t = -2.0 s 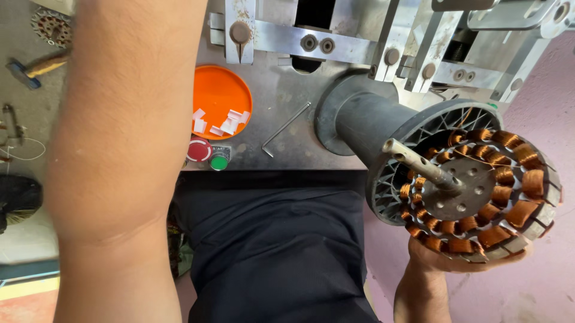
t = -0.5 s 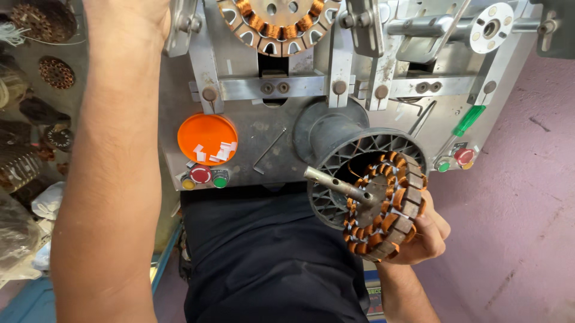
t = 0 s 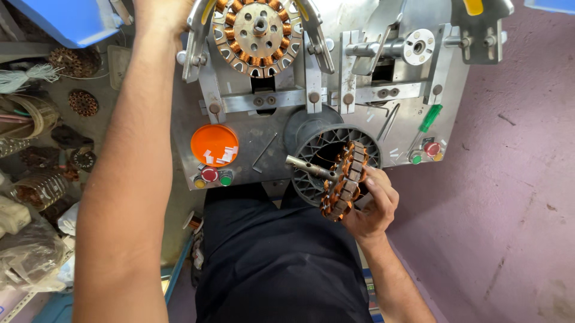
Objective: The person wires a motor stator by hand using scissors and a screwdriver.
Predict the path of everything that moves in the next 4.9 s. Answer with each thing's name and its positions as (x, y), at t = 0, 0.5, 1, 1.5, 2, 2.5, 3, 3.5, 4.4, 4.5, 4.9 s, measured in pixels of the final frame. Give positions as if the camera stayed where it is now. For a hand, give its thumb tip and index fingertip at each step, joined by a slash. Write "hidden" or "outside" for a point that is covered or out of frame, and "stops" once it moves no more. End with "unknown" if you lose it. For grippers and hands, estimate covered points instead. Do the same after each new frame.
copper-wound stator with shaft: (343, 181) (335, 199) (319, 209) (317, 215) (308, 216) (314, 220) (314, 216) (302, 244) (318, 228) (313, 231) (304, 225)
right hand: (332, 186)/(370, 182) (341, 194)/(363, 194) (331, 201)/(350, 193) (334, 206)/(352, 195) (333, 214)/(341, 203) (336, 212)/(339, 214) (334, 215)/(338, 214) (343, 213)/(350, 213) (334, 191)/(361, 180) (333, 190)/(362, 178) (326, 191)/(350, 176)

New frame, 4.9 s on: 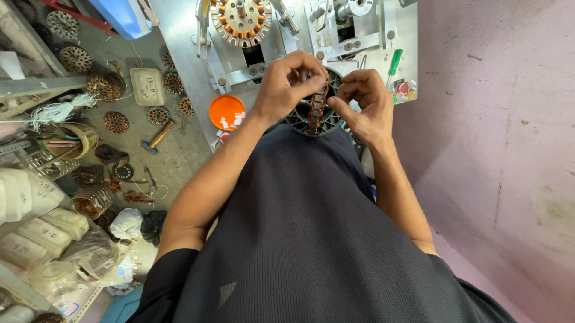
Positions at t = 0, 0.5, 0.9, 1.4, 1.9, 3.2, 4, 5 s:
copper-wound stator with shaft: (317, 106) (327, 96) (327, 96) (327, 96) (332, 93) (324, 103) (322, 101) (319, 100)
blue-handled scissors: (361, 66) (361, 66) (361, 66) (371, 101) (372, 115) (399, 181) (371, 163) (367, 153)
left hand: (321, 80)/(319, 79) (298, 86)/(300, 76) (303, 94)/(302, 91) (282, 99)/(270, 70) (331, 128)/(333, 56) (330, 100)/(330, 91) (348, 89)/(342, 88) (351, 85)/(346, 83)
right hand: (332, 97)/(347, 79) (357, 88)/(369, 78) (344, 108)/(353, 104) (350, 111)/(365, 107) (347, 121)/(357, 122) (356, 200)/(349, 190) (341, 183)/(339, 178) (353, 178)/(347, 174)

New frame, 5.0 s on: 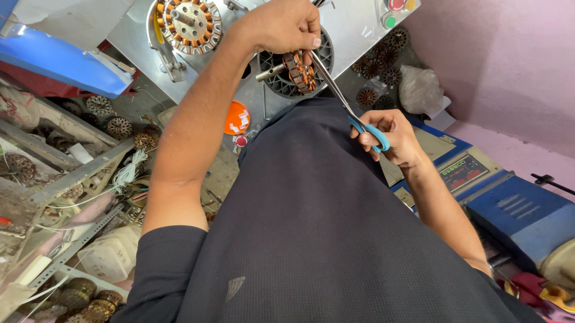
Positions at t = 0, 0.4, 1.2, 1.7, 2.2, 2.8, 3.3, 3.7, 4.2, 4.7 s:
copper-wound stator with shaft: (299, 71) (298, 72) (298, 67) (306, 38) stops
blue-handled scissors: (349, 109) (347, 107) (364, 51) (352, 6) stops
left hand: (316, 41)/(311, 41) (315, 45)/(311, 40) (297, 20)/(295, 25) (296, 86)/(295, 90) (309, 119)/(307, 119) (291, 115)/(285, 111) (280, 117)/(276, 112) (275, 119)/(274, 115) (274, 119)/(272, 115) (272, 115)/(270, 111)
right hand: (361, 136)/(356, 133) (356, 130)/(353, 129) (355, 72)/(372, 71) (342, 34)/(347, 5) (314, 115)/(302, 111) (297, 108)/(291, 102) (291, 115)/(287, 108) (288, 116)/(282, 111) (287, 114)/(281, 109) (288, 110)/(282, 104)

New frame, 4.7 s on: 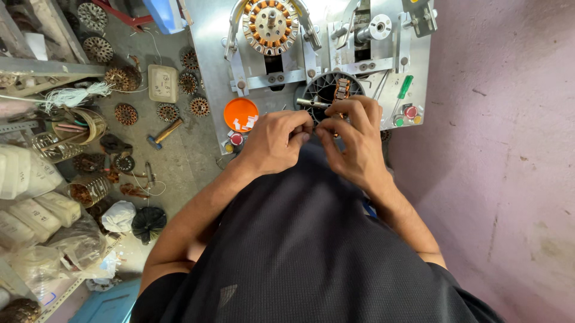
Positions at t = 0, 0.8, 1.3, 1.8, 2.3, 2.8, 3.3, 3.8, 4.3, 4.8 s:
copper-wound stator with shaft: (341, 91) (341, 91) (341, 91) (344, 86) (342, 107) (341, 124) (329, 114) (329, 120) (335, 115) (334, 112)
green-handled screwdriver: (402, 92) (402, 92) (402, 92) (402, 92) (402, 92) (402, 92) (402, 92) (402, 94) (435, 111) (378, 132)
left hand: (304, 133)/(306, 129) (299, 83)/(297, 77) (321, 81)/(335, 43) (321, 82)/(328, 73) (319, 119)/(322, 117) (318, 121)/(324, 119) (313, 118)/(315, 116) (341, 150)/(339, 89) (341, 144)/(345, 92) (324, 116)/(344, 89)
right hand: (319, 137)/(321, 130) outside unknown

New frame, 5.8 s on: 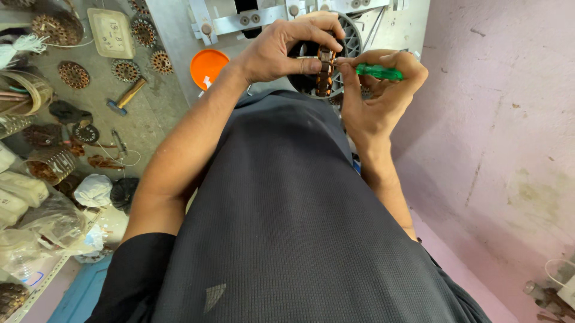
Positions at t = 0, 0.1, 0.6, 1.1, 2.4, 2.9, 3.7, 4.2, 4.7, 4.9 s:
copper-wound stator with shaft: (325, 70) (324, 67) (324, 71) (325, 71) (324, 57) stops
green-handled screwdriver: (370, 71) (375, 70) (392, 61) (377, 43) (407, 64) (406, 64) (392, 78) (358, 93) (353, 93) (346, 98)
small white insulation piece: hidden hidden hidden hidden hidden hidden (211, 70) (320, 79) (326, 106) (320, 115)
left hand: (322, 71)/(336, 50) (321, 66)/(337, 49) (322, 65)/(337, 50) (323, 67)/(335, 50) (212, 80)/(209, 70) (209, 79)/(205, 74) (208, 63)/(204, 61) (311, 76)/(311, 66) (316, 103)/(317, 99) (311, 110)/(311, 109)
right hand: (347, 67)/(387, 64) (351, 65)/(395, 60) (364, 53)/(417, 46) (349, 48)/(393, 23) (391, 54)/(426, 37) (388, 55)/(422, 38) (404, 55)/(411, 42) (328, 80)/(336, 73) (333, 106)/(333, 100) (327, 114)/(327, 107)

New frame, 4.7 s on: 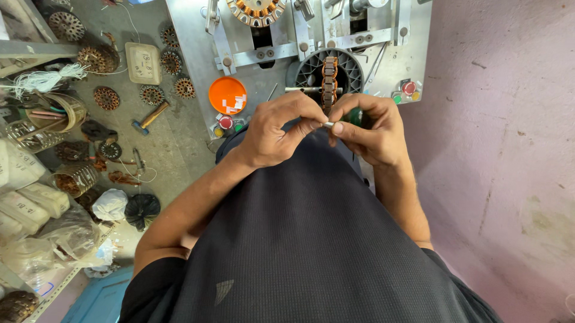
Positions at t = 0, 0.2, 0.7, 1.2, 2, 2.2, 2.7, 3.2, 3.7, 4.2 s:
copper-wound stator with shaft: (330, 83) (330, 83) (330, 83) (330, 83) (330, 83) (330, 83) (328, 87) (329, 96) (325, 100) (323, 100)
green-handled screwdriver: (354, 116) (348, 120) (346, 111) (365, 110) (354, 125) (350, 126) (363, 116) (357, 118) (361, 92) (368, 91)
small white insulation piece: (329, 125) (323, 132) (318, 117) (334, 105) (328, 113) (333, 108) (342, 97) (338, 97) stops
small white insulation piece: hidden hidden (313, 135) (228, 86) hidden hidden hidden hidden hidden hidden
left hand: (320, 121)/(320, 118) (315, 127)/(315, 126) (301, 128)/(301, 125) (237, 88)/(232, 78) (323, 118)/(318, 110) (324, 123)/(321, 113) (323, 92)/(333, 61) (330, 94)/(343, 82) (329, 98)/(338, 84) (325, 110)/(337, 84)
right hand: (335, 125)/(335, 120) (330, 132)/(330, 126) (327, 113)/(327, 112) (342, 105)/(344, 103) (331, 114)/(337, 108) (333, 117)/(337, 112) (345, 102)/(351, 98) (342, 100)/(346, 97) (341, 97)/(343, 90) (336, 97)/(341, 90)

